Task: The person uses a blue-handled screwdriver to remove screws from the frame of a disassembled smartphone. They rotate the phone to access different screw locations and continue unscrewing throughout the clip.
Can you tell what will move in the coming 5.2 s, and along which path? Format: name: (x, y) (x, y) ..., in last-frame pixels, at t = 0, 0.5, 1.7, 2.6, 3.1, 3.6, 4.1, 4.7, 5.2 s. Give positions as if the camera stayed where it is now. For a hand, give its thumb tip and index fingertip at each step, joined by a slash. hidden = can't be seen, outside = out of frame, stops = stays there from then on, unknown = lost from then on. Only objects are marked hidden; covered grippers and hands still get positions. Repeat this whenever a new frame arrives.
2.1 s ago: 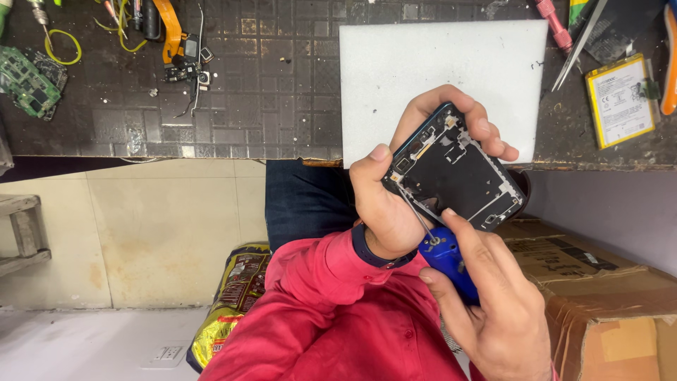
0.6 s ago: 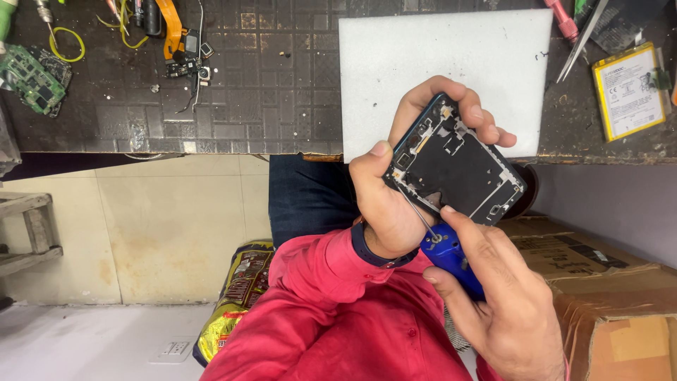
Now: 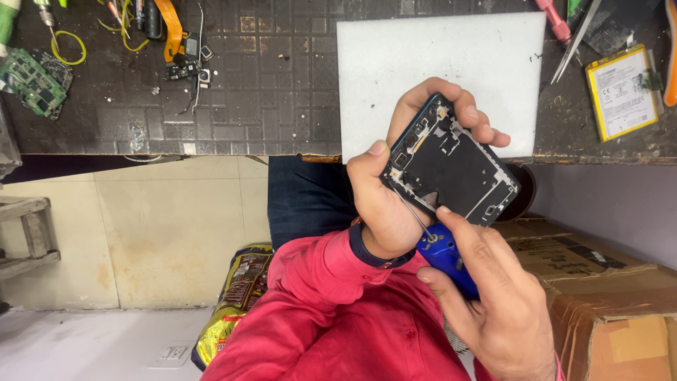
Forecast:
black smartphone frame: (450, 164) (449, 165) (430, 160) (464, 191) (567, 255) (562, 262) (438, 116) (416, 122) (418, 121)
blue-handled screwdriver: (443, 253) (442, 251) (430, 257) (564, 267) (597, 313) (607, 309) (462, 298) (445, 279) (450, 272)
left hand: (379, 142)/(448, 116) (377, 148)/(449, 119) (338, 153)/(404, 113) (351, 171)/(396, 134) (409, 106)/(509, 179) (543, 284)/(514, 303) (396, 113)/(492, 140) (380, 131)/(478, 117) (376, 127)/(479, 112)
right hand: (420, 270)/(446, 210) (418, 264)/(446, 206) (405, 274)/(433, 216) (518, 242)/(562, 238) (658, 285)/(622, 285) (649, 293)/(635, 299) (429, 301)/(463, 273) (412, 275)/(448, 251) (414, 268)/(450, 245)

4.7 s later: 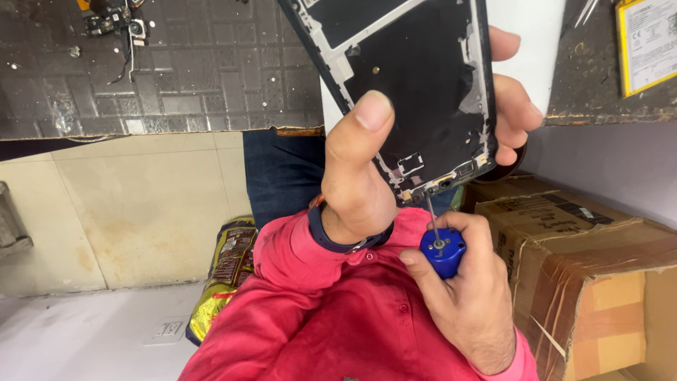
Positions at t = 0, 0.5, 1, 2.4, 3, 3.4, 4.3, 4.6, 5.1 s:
black smartphone frame: (407, 64) (410, 62) (405, 62) (408, 70) (406, 67) (410, 69) (436, 71) stops
blue-handled screwdriver: (442, 251) (448, 244) (448, 243) (447, 243) (454, 256) (483, 250) (502, 228) stops
left hand: (360, 75)/(485, 56) (354, 70)/(486, 49) (344, 69)/(484, 48) (329, 76)/(484, 54) (312, 73)/(475, 50) (301, 65)/(469, 53) (337, 47)/(492, 78) (332, 48)/(488, 75) (334, 51)/(492, 76)
right hand: (406, 249)/(445, 221) (408, 242)/(447, 215) (408, 241)/(447, 215) (408, 241)/(446, 215) (414, 252)/(452, 230) (446, 243)/(485, 216) (471, 223)/(503, 198) (471, 223)/(502, 197) (465, 228)/(496, 200)

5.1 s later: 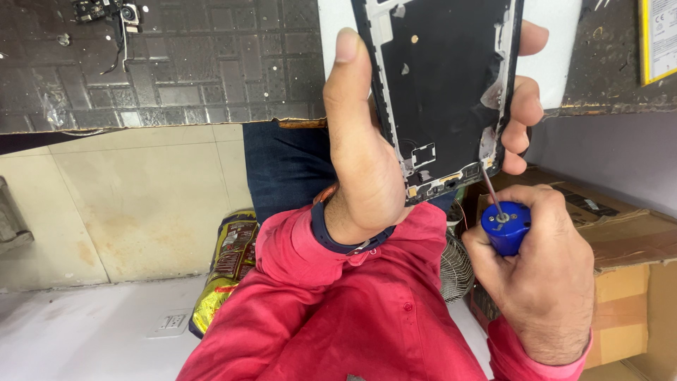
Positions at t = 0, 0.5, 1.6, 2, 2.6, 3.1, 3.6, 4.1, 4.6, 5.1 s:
black smartphone frame: (440, 61) (440, 54) (437, 35) (406, 70) (395, 91) (386, 91) (374, 97) (363, 97) (361, 90) hidden
blue-handled screwdriver: (506, 225) (541, 244) (427, 261) (440, 261) (442, 264) (441, 263) (442, 263) (442, 262) stops
left hand: (333, 40)/(503, 66) (436, 101)/(504, 46) (482, 77)/(499, 48) (491, 115)/(484, 71) (494, 142)/(469, 89) (489, 136)/(469, 91) (498, 120)/(479, 76) (507, 122)/(491, 80) (505, 117)/(491, 76) unknown
right hand: (470, 225)/(503, 197) (495, 228)/(548, 211) (428, 269)/(411, 235) (438, 271)/(429, 236) (431, 269)/(426, 237) (426, 267)/(426, 242) (421, 264)/(424, 240) stops

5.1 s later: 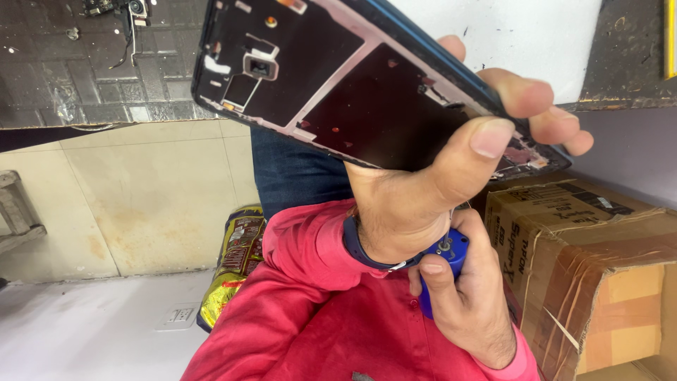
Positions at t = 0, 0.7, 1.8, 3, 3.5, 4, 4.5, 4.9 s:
blue-handled screwdriver: (450, 254) (449, 253) (448, 250) (448, 244) (443, 247) (448, 239) (447, 236) (446, 234)
right hand: (427, 256)/(430, 234) (424, 253)/(428, 229) (427, 253)/(427, 227) (429, 247)/(433, 224) (412, 243)/(430, 216) (414, 231)/(450, 213) (412, 228)/(451, 207) (412, 225)/(450, 205)

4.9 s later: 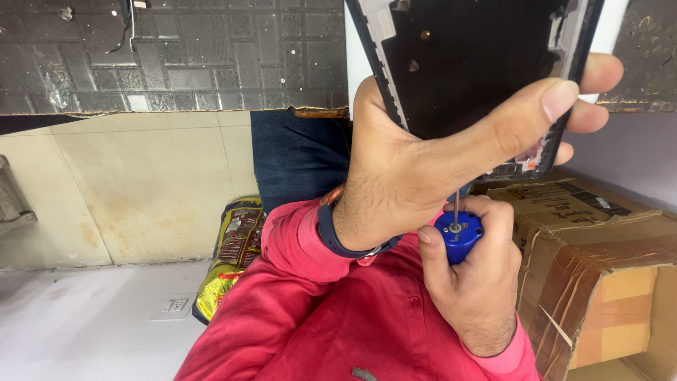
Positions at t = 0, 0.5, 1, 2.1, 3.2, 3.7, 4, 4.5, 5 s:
black smartphone frame: hidden hidden (444, 28) (442, 19) (379, 16) (388, 16) (396, 13) (406, 14) (416, 26)
blue-handled screwdriver: (458, 235) (456, 231) (451, 223) (440, 215) (480, 239) (484, 239) (485, 238) (516, 240) (524, 243)
right hand: (423, 224)/(462, 206) (421, 221)/(462, 201) (414, 214)/(457, 193) (408, 211)/(446, 188) (444, 225)/(486, 206) (447, 226)/(488, 209) (450, 225)/(490, 208) (477, 220)/(519, 207) (487, 222)/(527, 208)

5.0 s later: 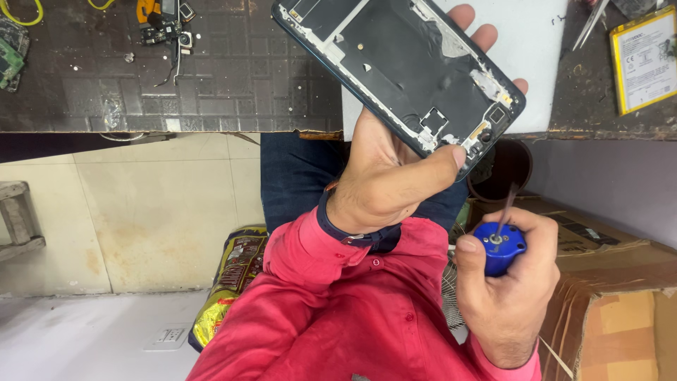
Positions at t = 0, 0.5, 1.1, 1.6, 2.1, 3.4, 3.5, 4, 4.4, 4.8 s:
black smartphone frame: (397, 68) (393, 55) (380, 47) (378, 42) (404, 54) (432, 74) (431, 73) (422, 73) (418, 70) (423, 64)
blue-handled screwdriver: (497, 248) (500, 248) (497, 247) (490, 245) (475, 244) (444, 240) (445, 240) (441, 238) (440, 237) (427, 237)
left hand: (454, 147)/(437, 13) (438, 120)/(432, 10) (338, 58)/(418, 8) (334, 41)/(418, 2) (351, 45)/(460, 7) (380, 58)/(490, 36) (379, 59)/(486, 34) (368, 56)/(482, 37) stops
right hand: (465, 229)/(499, 218) (467, 230)/(501, 222) (463, 231)/(497, 222) (459, 230)/(492, 220) (443, 234)/(478, 217) (415, 234)/(448, 212) (416, 235)/(449, 210) (412, 234)/(446, 210) (411, 234)/(443, 209) (400, 235)/(432, 212)

